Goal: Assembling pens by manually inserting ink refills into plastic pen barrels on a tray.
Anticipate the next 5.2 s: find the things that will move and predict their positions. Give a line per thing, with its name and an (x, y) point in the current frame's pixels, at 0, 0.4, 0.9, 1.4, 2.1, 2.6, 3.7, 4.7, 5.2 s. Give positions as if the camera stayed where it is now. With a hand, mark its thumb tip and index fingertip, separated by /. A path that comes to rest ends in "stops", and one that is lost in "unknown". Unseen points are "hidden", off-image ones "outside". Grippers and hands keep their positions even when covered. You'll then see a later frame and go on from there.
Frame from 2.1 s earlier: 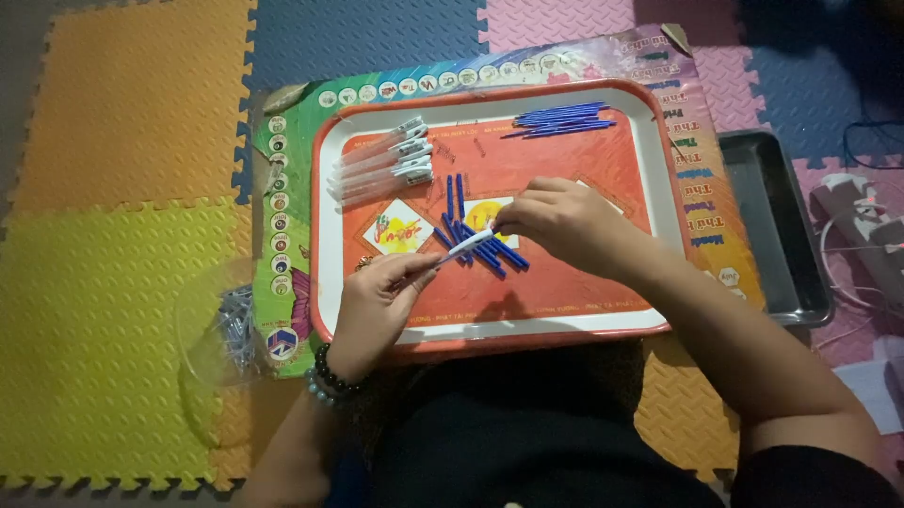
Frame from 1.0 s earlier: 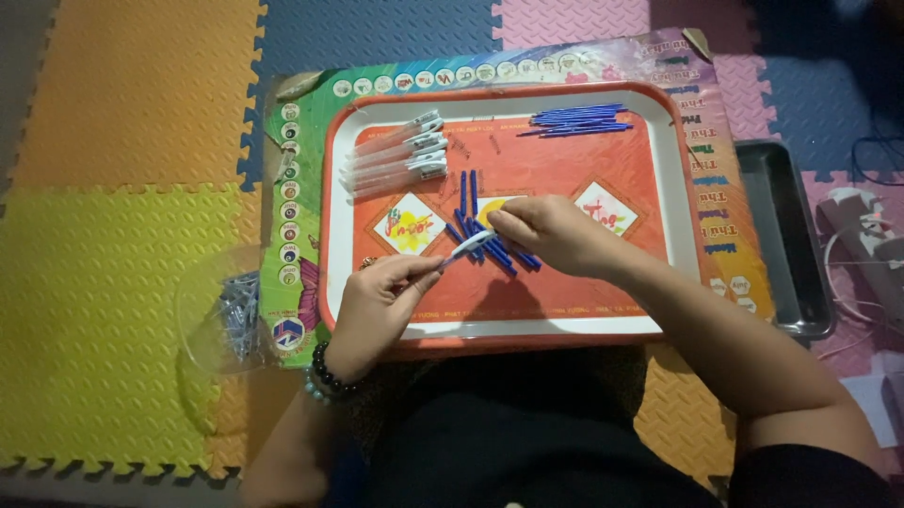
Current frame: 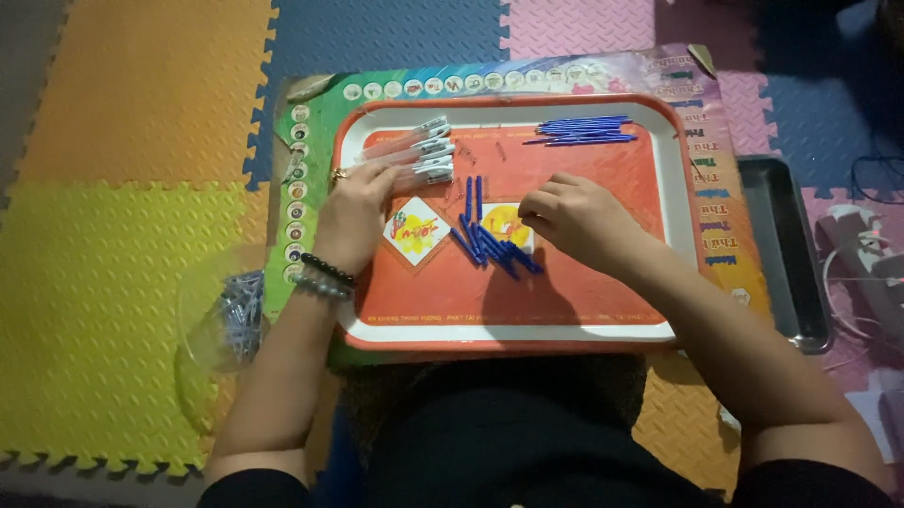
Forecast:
clear pen barrel with white clip: (412, 182) (433, 190) (465, 225) (474, 230) (453, 225) (451, 217) (471, 241) (476, 265) (486, 279)
thin blue ink refill: hidden hidden hidden hidden (560, 142) (519, 180) (495, 227) hidden hidden
left hand: (392, 190)/(403, 172) (414, 212)/(421, 203) (450, 240)/(456, 230) (455, 250)/(463, 241) (437, 245)/(443, 233) (434, 240)/(440, 228) (449, 260)/(458, 248) (451, 285)/(463, 276) (459, 297)/(472, 291)
right hand: (523, 220)/(527, 214) (530, 195)/(531, 192) (526, 197)/(527, 197) (516, 208)/(514, 216) (596, 148)/(599, 139) (567, 173)/(568, 169) (509, 214)/(503, 198) (540, 245)/(538, 242) (522, 267)/(525, 271)

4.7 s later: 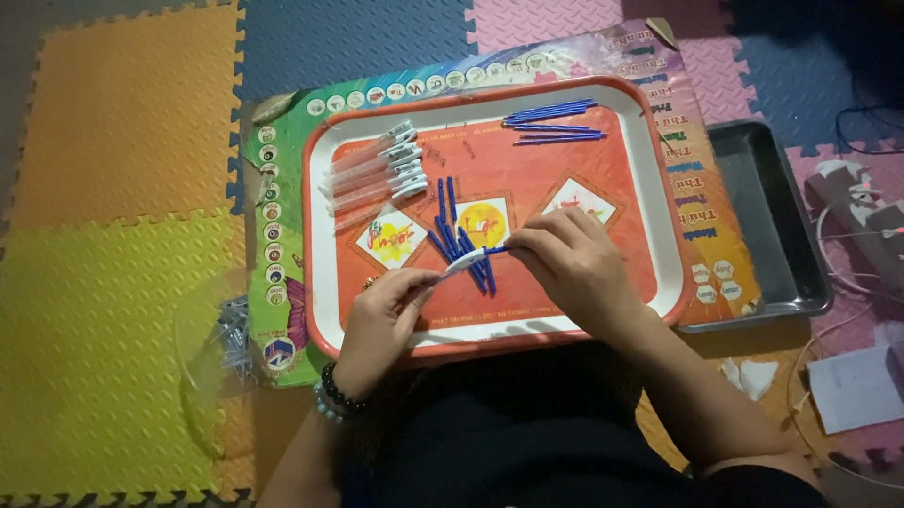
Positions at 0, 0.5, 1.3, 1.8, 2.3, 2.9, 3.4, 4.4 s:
clear pen barrel with white clip: (452, 268) (461, 282) (457, 277) (428, 281) hidden hidden hidden hidden
clear pen barrel with white clip: (383, 206) (383, 206) (383, 206) (383, 206) (383, 206) (385, 219) (427, 238) (413, 238)
left hand: (429, 291)/(439, 281) (437, 303)/(449, 295) (429, 296)/(440, 290) (402, 310)/(413, 297) (198, 335)/(182, 316) (366, 243)/(371, 230) (406, 265)/(413, 253) (404, 267)/(408, 245)
right hand: (511, 242)/(508, 240) (494, 266)/(498, 270) (495, 259)/(502, 254) (474, 261)/(470, 253) (482, 196)/(458, 175) (468, 200)/(472, 194) (477, 202)/(474, 198) (578, 140)/(583, 133)

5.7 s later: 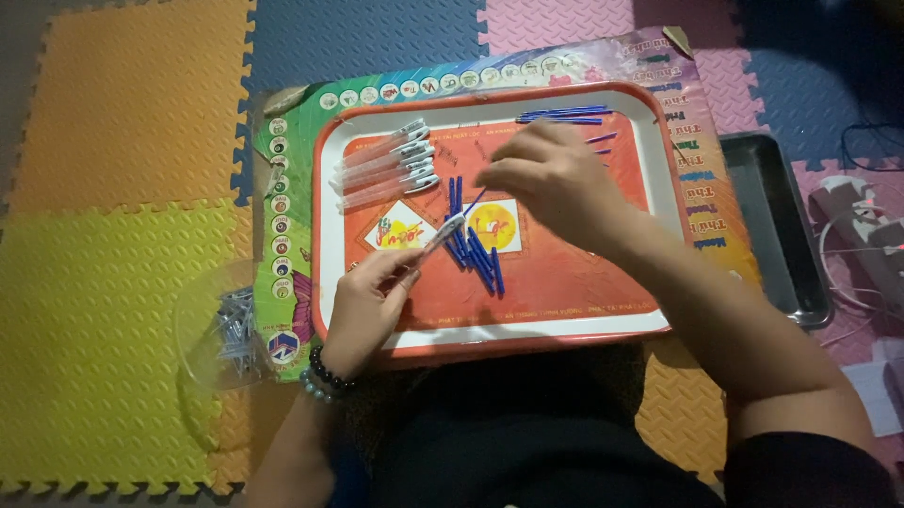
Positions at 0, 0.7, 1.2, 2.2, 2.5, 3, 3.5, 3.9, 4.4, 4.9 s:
clear pen barrel with white clip: (434, 243) (408, 239) (413, 235) (440, 241) (443, 242) (456, 248) (461, 246) (447, 253) (278, 259) (283, 255)
short blue pen plunger: (452, 198) (452, 204) (461, 196) (485, 211) (487, 219) (493, 228) hidden hidden hidden hidden
left hand: (418, 270)/(425, 249) (397, 274)/(402, 251) (398, 268)/(403, 247) (412, 270)/(424, 252) (412, 272)/(425, 258) (421, 280)/(435, 263) (421, 279)/(437, 262) (410, 287)/(422, 273) (284, 304)/(280, 286) (280, 295)/(280, 272)
right hand: (484, 175)/(483, 183) (460, 191)/(463, 185) (479, 188)/(484, 182) (497, 203)/(499, 196) (495, 211)/(496, 206) (497, 227)/(497, 219) (499, 225)/(498, 221) (485, 235)/(481, 228) (407, 210)/(394, 202) (427, 172)/(400, 146)

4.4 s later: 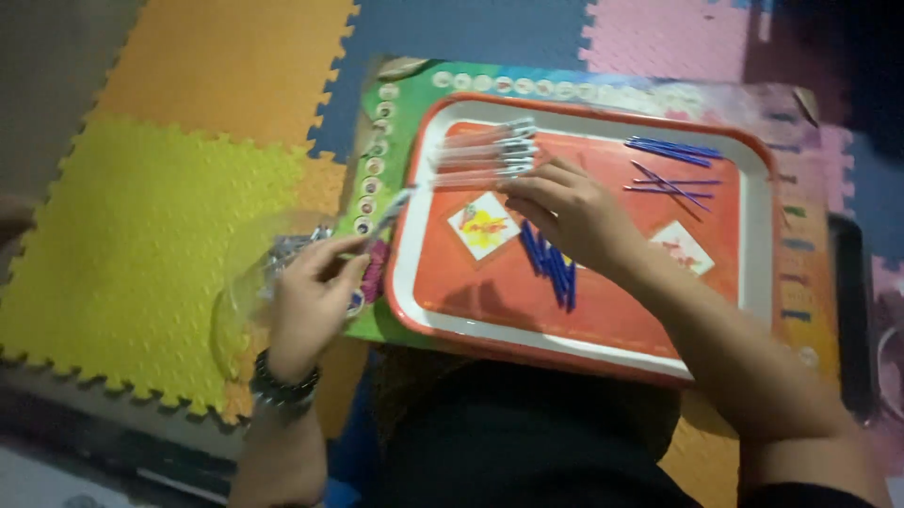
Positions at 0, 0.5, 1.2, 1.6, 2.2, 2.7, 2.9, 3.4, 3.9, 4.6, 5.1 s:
clear pen barrel with white clip: hidden hidden (477, 185) (483, 189) (541, 252) (527, 259) (524, 254) (532, 250) (524, 249) (509, 239) (523, 250)
thin blue ink refill: (671, 186) (671, 186) (671, 186) (671, 186) (671, 186) (671, 186) (664, 184) (604, 238) (599, 237) hidden hidden
short blue pen plunger: (571, 205) (571, 205) (571, 205) (571, 205) (571, 205) (571, 205) (571, 205) (571, 205) (571, 205) (574, 218) (592, 233)
left hand: (369, 263)/(369, 244) (367, 253)/(371, 231) (470, 194)/(476, 179) (466, 205)/(471, 193) (527, 275)/(535, 256) (516, 278)/(531, 261) (512, 278)/(525, 259) (514, 277)/(529, 249) (508, 273)/(523, 246) (495, 270)/(507, 244) (502, 272)/(516, 252)
right hand: (510, 203)/(500, 192) (536, 172)/(519, 140) (558, 217)/(562, 200) (584, 219)/(583, 207) (592, 232)/(593, 230) (625, 223)/(614, 215) (693, 205)/(700, 201) (655, 242)/(650, 245) (653, 236)/(645, 241) (580, 224)/(586, 211) (597, 234)/(597, 229)

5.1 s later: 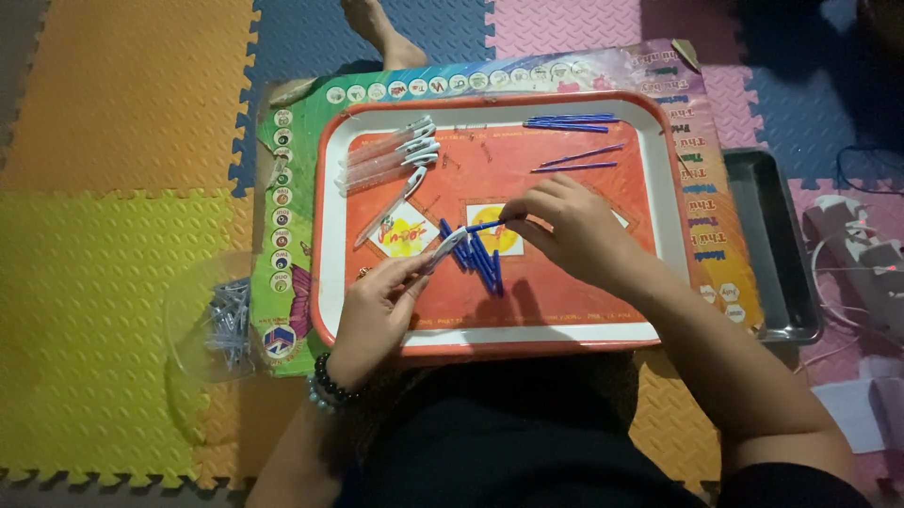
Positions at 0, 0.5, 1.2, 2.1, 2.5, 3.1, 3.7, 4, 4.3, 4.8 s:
clear pen barrel with white clip: (439, 253) (451, 258) (458, 265) (460, 267) (315, 249) hidden hidden hidden hidden hidden
clear pen barrel with white clip: (393, 206) (393, 206) (393, 206) (393, 206) (393, 206) (393, 206) (457, 252) (462, 252) (468, 253) (481, 271)
short blue pen plunger: (489, 224) (515, 206) (503, 237) (499, 249) hidden hidden hidden hidden hidden hidden
left hand: (424, 278)/(433, 256) (438, 282)/(447, 262) (436, 293)/(453, 269) (433, 288)/(448, 276) (308, 278)/(315, 257) (338, 232)/(339, 214) (434, 279)/(451, 255) (434, 280)/(452, 257) (433, 283)/(455, 262) (450, 300)/(470, 277)
right hand: (507, 221)/(506, 216) (524, 216)/(519, 191) (494, 250)/(490, 224) (498, 252)/(498, 247) (492, 202)/(484, 184) (450, 203)/(457, 198) (517, 221)/(509, 221) (520, 222)/(515, 221) (519, 227)/(512, 225) (519, 242)/(516, 238)

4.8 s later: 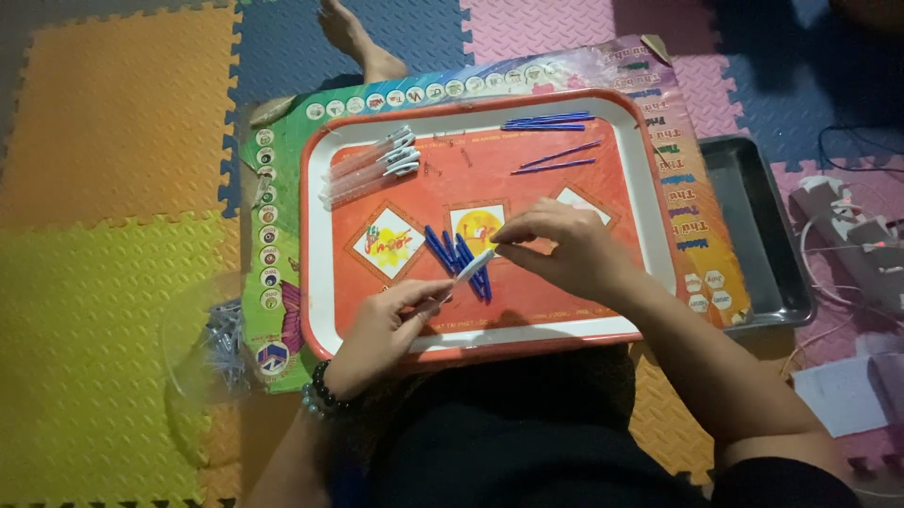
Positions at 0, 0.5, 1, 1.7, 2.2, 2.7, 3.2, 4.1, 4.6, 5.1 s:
clear pen barrel with white clip: (465, 274) (457, 284) (438, 265) (436, 262) (443, 275) (412, 257) (439, 267) (441, 271) (451, 276) (456, 287)
thin blue ink refill: (554, 168) (554, 168) (544, 186) (503, 224) (493, 219) hidden hidden hidden hidden hidden
short blue pen plunger: hidden hidden hidden hidden hidden (488, 262) (519, 261) (524, 245) (499, 255) (499, 263)
left hand: (437, 305)/(455, 281) (441, 312)/(461, 284) (423, 300)/(438, 269) (415, 299)/(431, 268) (417, 304)/(439, 279) (401, 295)/(407, 264) (423, 299)/(434, 275) (420, 299)/(432, 276) (429, 304)/(443, 281) (426, 314)/(445, 291)
right hand: (500, 243)/(496, 239) (499, 269)/(483, 262) (572, 187)/(572, 180) (543, 213)/(539, 208) (506, 200)/(502, 210) (497, 282)/(498, 260) (528, 266)/(527, 250) (540, 256)/(538, 239) (517, 252)/(512, 247) (515, 247)/(507, 246)

